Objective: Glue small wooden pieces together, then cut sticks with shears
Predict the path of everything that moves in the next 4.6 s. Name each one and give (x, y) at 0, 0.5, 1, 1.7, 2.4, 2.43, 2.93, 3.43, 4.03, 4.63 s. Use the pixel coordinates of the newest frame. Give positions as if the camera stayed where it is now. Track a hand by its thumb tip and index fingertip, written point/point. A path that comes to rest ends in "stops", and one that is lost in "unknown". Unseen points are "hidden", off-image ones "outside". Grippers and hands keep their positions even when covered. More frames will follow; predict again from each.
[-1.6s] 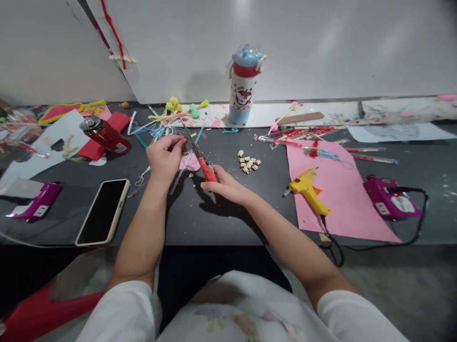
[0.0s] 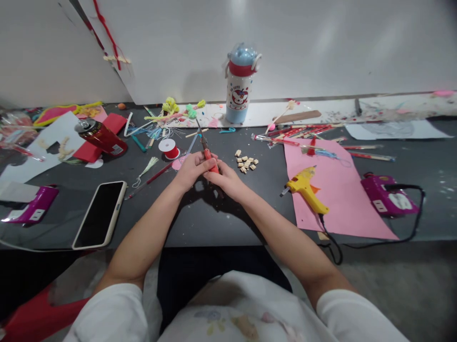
red-handled shears: (207, 154) (207, 154) (203, 159) (197, 165) (196, 166) (196, 166) (199, 162) (207, 154) (206, 155) (203, 156)
thin wooden stick: (194, 134) (194, 134) (190, 133) (180, 141) (179, 141) (179, 141) (184, 138) (195, 134) (194, 137) (184, 137)
left hand: (218, 161)/(217, 160) (218, 161)/(217, 160) (192, 140)/(188, 135) (180, 143)/(184, 147) (182, 141)/(175, 159) (182, 141)/(175, 159) (186, 138)/(185, 147) (217, 163)/(214, 163) (218, 163)/(213, 166) (190, 143)/(184, 134)

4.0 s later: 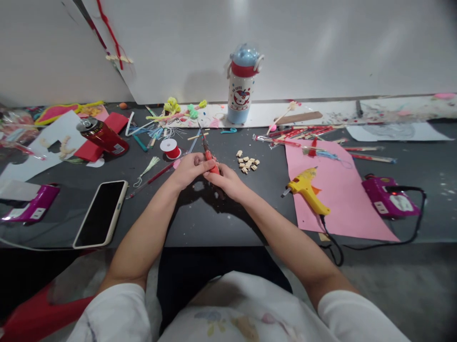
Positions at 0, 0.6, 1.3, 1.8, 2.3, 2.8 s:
red-handled shears: (208, 155) (204, 156) (199, 164) (198, 164) (202, 159) (208, 153)
thin wooden stick: (196, 137) (186, 137) (183, 140) (183, 140) (189, 138) (197, 135)
left hand: (220, 163)/(214, 167) (191, 143)/(186, 134) (181, 143)/(183, 144) (180, 143)/(183, 147) (204, 148)/(208, 149) (218, 161)/(216, 161)
right hand: (202, 173)/(206, 178) (200, 179)/(207, 171) (195, 191)/(206, 176) (196, 190)/(205, 175) unknown

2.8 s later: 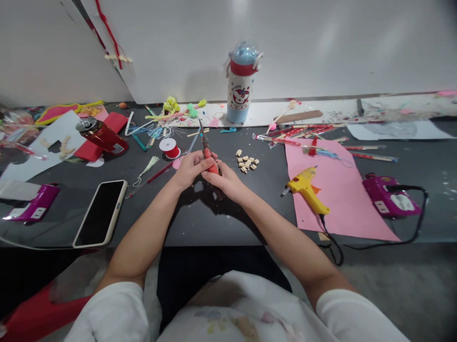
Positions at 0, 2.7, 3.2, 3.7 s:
red-handled shears: (207, 152) (199, 161) (197, 159) hidden
thin wooden stick: (196, 134) (183, 136) stops
left hand: (216, 161)/(215, 160) (179, 140)/(181, 140) stops

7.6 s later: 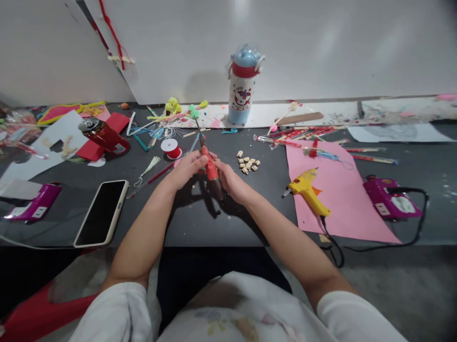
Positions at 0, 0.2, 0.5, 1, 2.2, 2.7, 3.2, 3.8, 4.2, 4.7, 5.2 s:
left hand: (208, 155)/(214, 159) (187, 135)/(199, 145) (190, 143)/(190, 136) (185, 141)/(188, 140) (186, 138)/(187, 139) (189, 138)/(188, 140) (213, 159)/(216, 150) (217, 156)/(215, 153) (217, 155)/(215, 158) (191, 137)/(195, 140) (190, 143)/(190, 138)
right hand: (211, 159)/(201, 163) (209, 163)/(207, 172) (203, 166)/(207, 176) (207, 167)/(211, 180) (209, 166)/(208, 178) (208, 170)/(210, 182) (208, 167)/(205, 170) (208, 164)/(209, 178) unknown

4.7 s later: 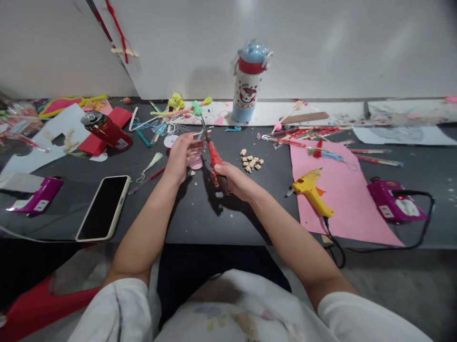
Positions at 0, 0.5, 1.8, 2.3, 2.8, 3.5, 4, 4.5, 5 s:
left hand: (195, 134)/(198, 137) (193, 140)/(193, 134) (184, 132)/(184, 136) (186, 134)/(186, 135) (188, 134)/(188, 137) (191, 135)/(189, 138) (223, 157)/(221, 155) (222, 157)/(217, 161) (197, 132)/(201, 140)

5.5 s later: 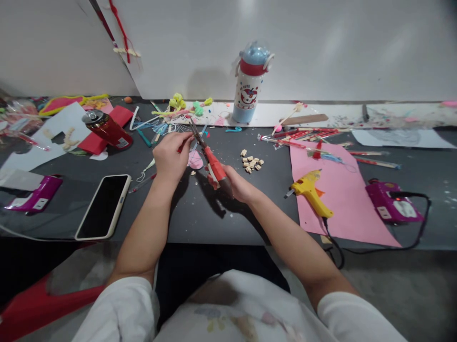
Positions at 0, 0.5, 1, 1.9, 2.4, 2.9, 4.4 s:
left hand: (193, 138)/(195, 136) (192, 138)/(196, 138) (192, 139)/(196, 138) (191, 139)/(196, 139) (193, 139)/(196, 141) (218, 151)/(222, 152) (196, 134)/(198, 135)

